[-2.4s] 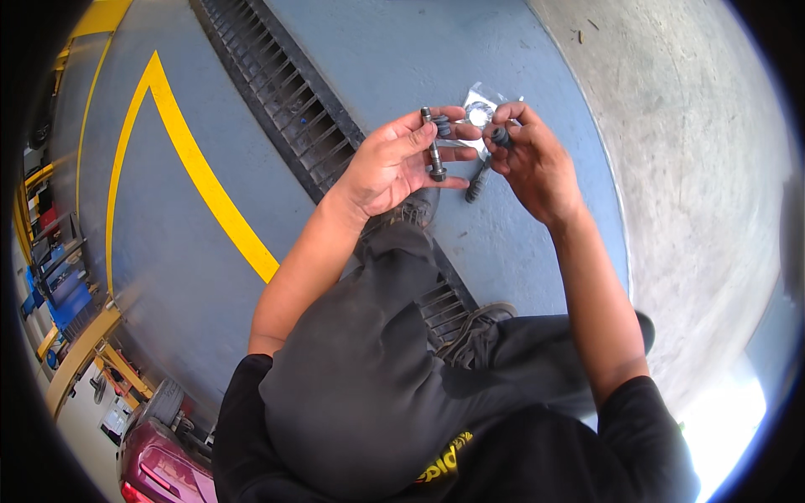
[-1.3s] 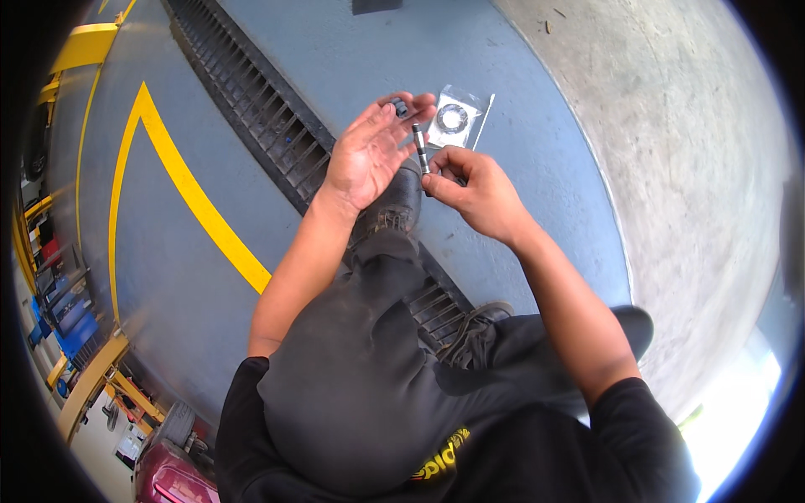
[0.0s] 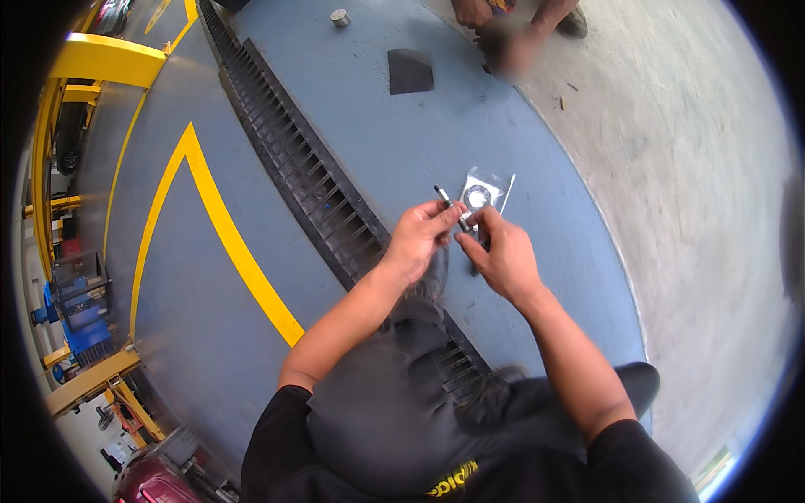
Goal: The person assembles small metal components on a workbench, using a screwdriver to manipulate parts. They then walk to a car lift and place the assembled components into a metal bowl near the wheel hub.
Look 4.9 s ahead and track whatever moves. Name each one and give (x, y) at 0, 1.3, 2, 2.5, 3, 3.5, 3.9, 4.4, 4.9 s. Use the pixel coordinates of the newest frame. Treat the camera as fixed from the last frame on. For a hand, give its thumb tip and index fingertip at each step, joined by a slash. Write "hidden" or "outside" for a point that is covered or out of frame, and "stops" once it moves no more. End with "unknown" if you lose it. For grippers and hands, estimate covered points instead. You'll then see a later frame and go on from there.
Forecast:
metal caliper slide pin: (452, 207) (418, 210) (429, 204) (449, 209) (440, 200) (450, 188) (453, 190) stops
black ribbed rubber boot: hidden (409, 238) hidden hidden (445, 230) (457, 220) (461, 225) (460, 221) (443, 241)
black ribbed rubber boot: hidden hidden hidden hidden (487, 230) (471, 219) (475, 221) (474, 217) (441, 232)
left hand: (456, 207)/(462, 208) (421, 211)/(429, 220) (432, 222)/(442, 209) (447, 234)/(449, 221) (432, 200)/(440, 216) (441, 190)/(449, 208) (445, 190)/(454, 211) (443, 185)/(450, 207) (451, 196)/(460, 214)
right hand: (462, 237)/(474, 225) (493, 217)/(491, 229) (470, 197)/(459, 213) (458, 219)/(455, 217) (490, 215)/(480, 226) (471, 230)/(474, 212) (484, 234)/(484, 207) (534, 217)/(502, 206) (519, 243)/(505, 228)

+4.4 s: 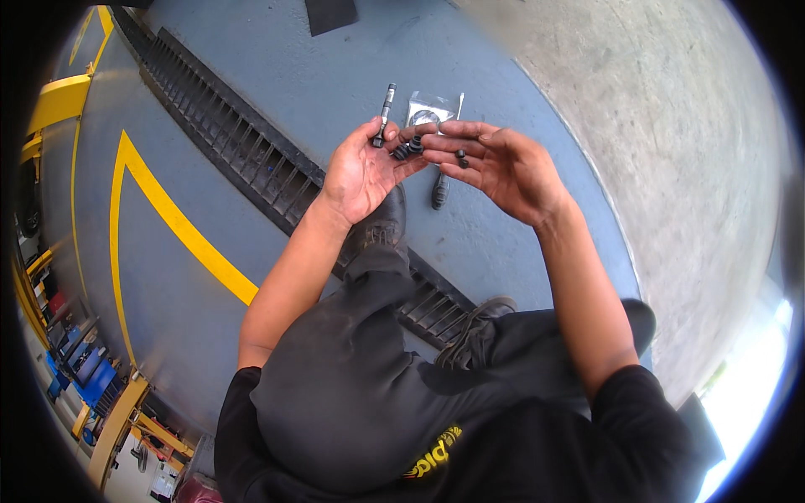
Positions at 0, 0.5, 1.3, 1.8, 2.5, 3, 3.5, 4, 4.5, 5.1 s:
metal caliper slide pin: (384, 116) (389, 122) (354, 110) (340, 122) (211, 362) outside outside (136, 489) (123, 458) (117, 426)
black ribbed rubber boot: (400, 152) (385, 178) (350, 158) (338, 167) hidden hidden hidden hidden hidden hidden
black ribbed rubber boot: (415, 145) (381, 169) hidden hidden hidden hidden hidden hidden hidden hidden
left hand: (373, 117)/(385, 139) (384, 126)/(399, 144) (364, 124)/(371, 125) (352, 136)/(359, 136) (211, 385)/(234, 385) outside outside (140, 494)/(141, 493) (124, 462)/(126, 461) (114, 424)/(117, 424)
right hand: (486, 133)/(445, 127) (475, 166)/(456, 151) (459, 151)/(454, 151) (454, 154)/(460, 164) (592, 319)/(587, 323) outside (166, 470)/(184, 471) (55, 291)/(56, 287) (56, 293)/(59, 288) (56, 306)/(57, 306)

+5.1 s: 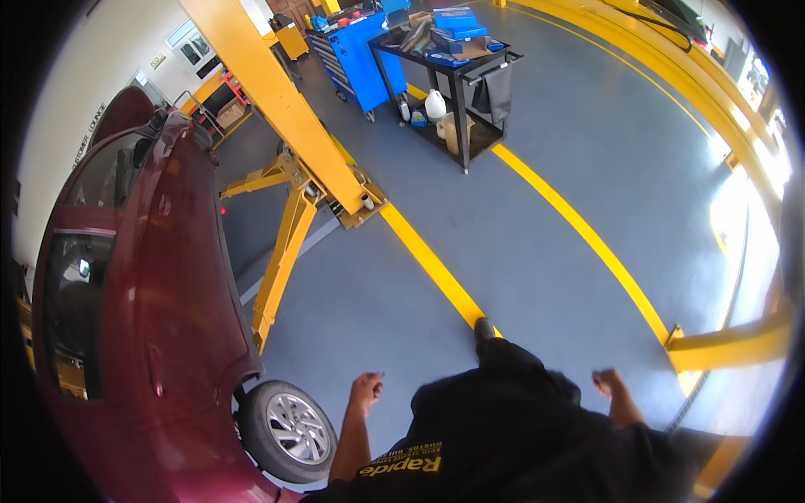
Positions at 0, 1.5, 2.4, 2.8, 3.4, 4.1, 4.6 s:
metal caliper slide pin: (380, 376) (361, 71) hidden hidden hidden hidden (313, 82)
left hand: (385, 373)/(384, 376) (363, 71)/(362, 75) (345, 64)/(344, 69) (335, 76)/(334, 78) (324, 81)/(322, 82) (331, 63)/(328, 65) (317, 77)/(316, 79)
right hand: (599, 380)/(597, 383) (419, 44)/(420, 48) (396, 38)/(396, 39) (393, 30)/(391, 32) (388, 35)/(390, 36) (350, 18)/(351, 18) (347, 26)/(347, 27)

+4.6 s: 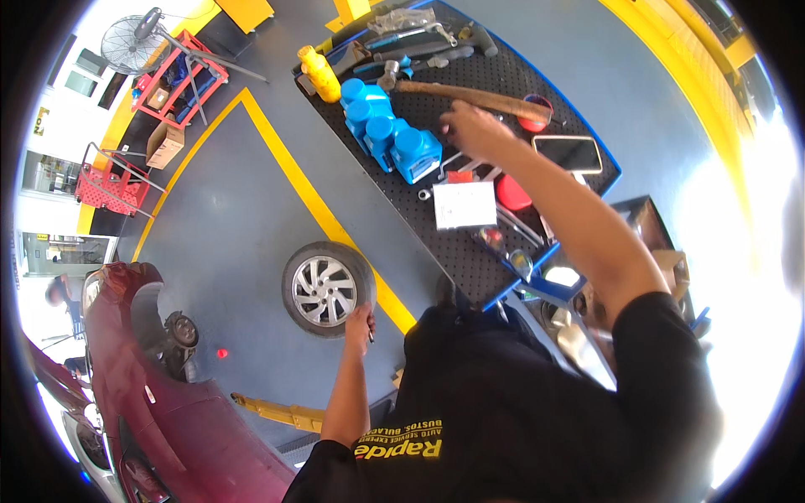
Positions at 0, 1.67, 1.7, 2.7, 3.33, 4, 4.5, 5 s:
left hand: (367, 301)/(369, 314) (226, 141)/(222, 133) (219, 140)/(216, 133) (110, 189)/(113, 191) (87, 220)/(88, 222) (78, 278)/(80, 279) (82, 320)/(83, 319) (93, 353)/(94, 352)
right hand: (458, 133)/(453, 129) (239, 132)/(237, 123) (231, 131)/(230, 123) (109, 185)/(110, 184) (86, 219)/(87, 217) (78, 276)/(79, 275) (80, 319)/(81, 318) (92, 354)/(93, 354)

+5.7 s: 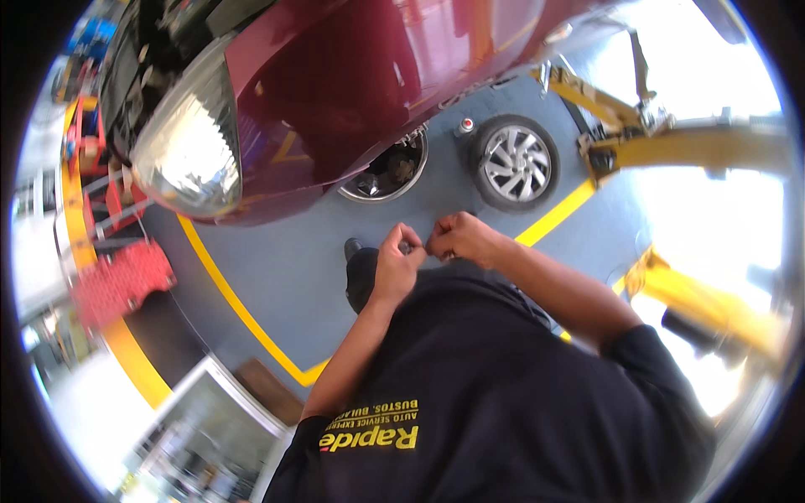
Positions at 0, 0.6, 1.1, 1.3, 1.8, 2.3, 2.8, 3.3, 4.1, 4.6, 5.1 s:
metal caliper slide pin: hidden (400, 266) (403, 219) (389, 207) (364, 200) (363, 176) (346, 153) (342, 150) (345, 167) (346, 167) (343, 182)
left hand: (419, 244)/(414, 242) (437, 250)/(429, 251) (420, 206)/(415, 207) (403, 194)/(399, 195) (369, 193)/(365, 193) (362, 168)/(360, 170) (351, 141)/(348, 141) (348, 139)/(346, 139) (350, 155)/(350, 157) stops
right hand: (433, 253)/(434, 250) (444, 245)/(441, 232) (422, 202)/(421, 199) (405, 189)/(404, 189) (369, 188)/(368, 191) (364, 163)/(362, 165) (371, 126)/(363, 124) (373, 129)/(360, 120) (372, 133)/(369, 135) stops

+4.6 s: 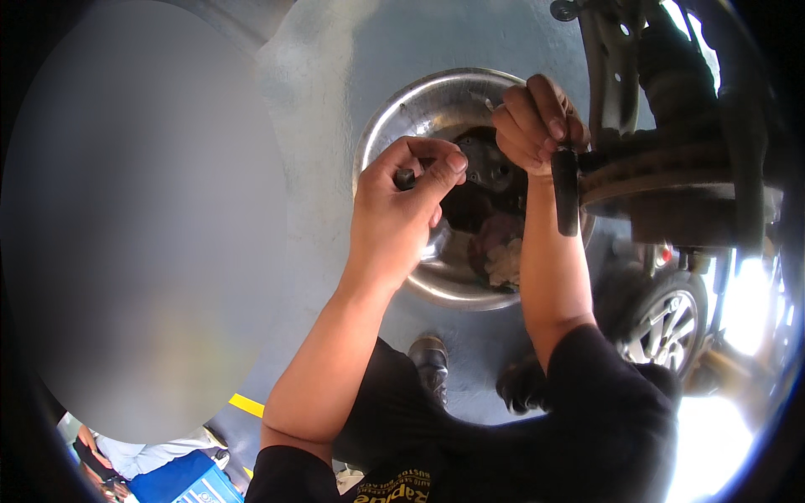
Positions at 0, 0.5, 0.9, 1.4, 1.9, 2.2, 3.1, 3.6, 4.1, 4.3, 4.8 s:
metal caliper slide pin: (405, 179) (331, 240) (290, 277) (359, 269) (365, 272) (363, 285) stops
left hand: (462, 156)/(454, 158) (459, 149)/(456, 150) (325, 214)/(332, 222) (366, 278)/(361, 272) (370, 283)/(359, 269) (354, 292)/(352, 270) (490, 136)/(508, 133) (566, 139)/(570, 146) (563, 110)/(572, 119) (553, 107)/(572, 111) (480, 111)/(492, 89)
right hand: (581, 124)/(559, 129) (572, 118)/(556, 140) (579, 91)/(571, 116) (597, 78)/(586, 101) (600, 74)/(585, 95) (601, 74)/(583, 96) (476, 112)/(471, 129) (571, 233)/(576, 233) (562, 220)/(564, 222) (562, 225)/(564, 223) (548, 229)/(543, 227)

